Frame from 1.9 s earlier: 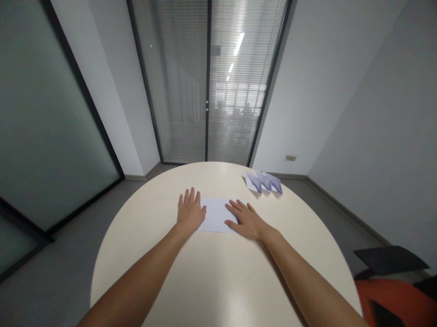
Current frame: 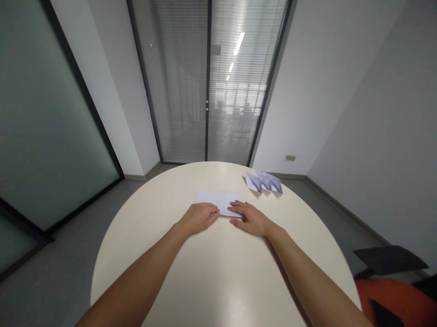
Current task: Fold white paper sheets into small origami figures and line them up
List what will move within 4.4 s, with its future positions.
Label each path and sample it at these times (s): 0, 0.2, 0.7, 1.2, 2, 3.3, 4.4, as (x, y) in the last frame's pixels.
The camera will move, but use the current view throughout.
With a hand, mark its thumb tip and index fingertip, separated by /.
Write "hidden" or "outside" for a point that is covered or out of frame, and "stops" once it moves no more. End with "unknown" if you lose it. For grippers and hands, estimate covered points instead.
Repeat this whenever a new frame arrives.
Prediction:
white paper sheet: (218, 203) (219, 201) (230, 195) (227, 196) (224, 220) (221, 210) (222, 211)
left hand: (219, 215)/(222, 213) (217, 210)/(217, 212) (209, 194)/(209, 203) (208, 190)/(209, 198) (219, 215)/(219, 206) (218, 216)/(217, 204) (216, 213)/(213, 202)
right hand: (232, 222)/(228, 209) (236, 217)/(229, 208) (243, 199)/(242, 196) (245, 193)/(246, 189) (224, 223)/(220, 207) (231, 214)/(225, 209) (231, 219)/(228, 206)

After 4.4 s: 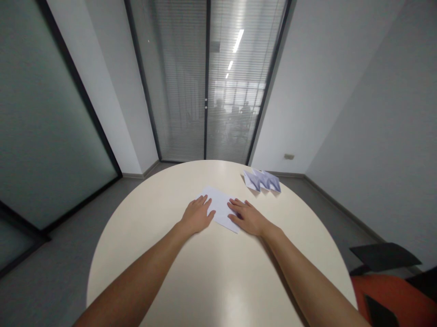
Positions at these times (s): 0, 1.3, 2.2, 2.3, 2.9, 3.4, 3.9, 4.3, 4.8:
white paper sheet: (221, 209) (218, 206) (217, 201) stops
left hand: (214, 211)/(211, 201) (211, 208)/(213, 203) (217, 216)/(218, 217) (216, 215)/(218, 216) (215, 212)/(216, 213) (214, 209)/(215, 209) (215, 208)/(215, 207) (217, 211)/(221, 210) (221, 215)/(223, 212)
right hand: (230, 217)/(226, 205) (227, 222)/(223, 210) (231, 221)/(227, 221) (232, 218)/(228, 218) (231, 210)/(234, 217) (234, 206)/(236, 213) (233, 203)/(238, 210) (235, 202)/(239, 208) (234, 205)/(230, 203)

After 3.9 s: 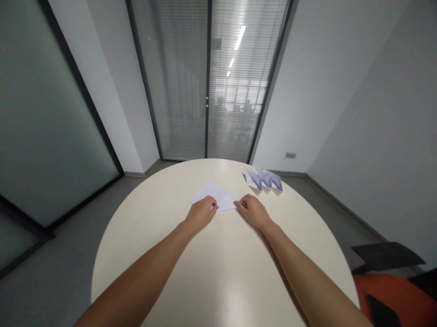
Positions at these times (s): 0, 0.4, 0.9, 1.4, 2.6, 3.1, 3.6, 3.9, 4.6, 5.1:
white paper sheet: (218, 198) (219, 198) (220, 199) (219, 199) (219, 211) (218, 213) (213, 211) (213, 209) (214, 208) (216, 207)
left hand: (216, 206)/(217, 205) (219, 209)/(223, 208) (222, 213)/(225, 210) (223, 214)/(224, 212) (224, 219)/(228, 210) (226, 223)/(230, 212) (221, 215)/(223, 205) (217, 211)/(221, 203) (212, 207)/(215, 199) (219, 216)/(221, 205)
right hand: (235, 201)/(240, 208) (236, 200)/(241, 207) (235, 203)/(231, 201) (230, 212)/(223, 206) (232, 212)/(231, 199) (234, 211)/(232, 199) (231, 220)/(224, 207) (230, 223)/(222, 211) (228, 218)/(223, 214) (230, 215)/(227, 214)

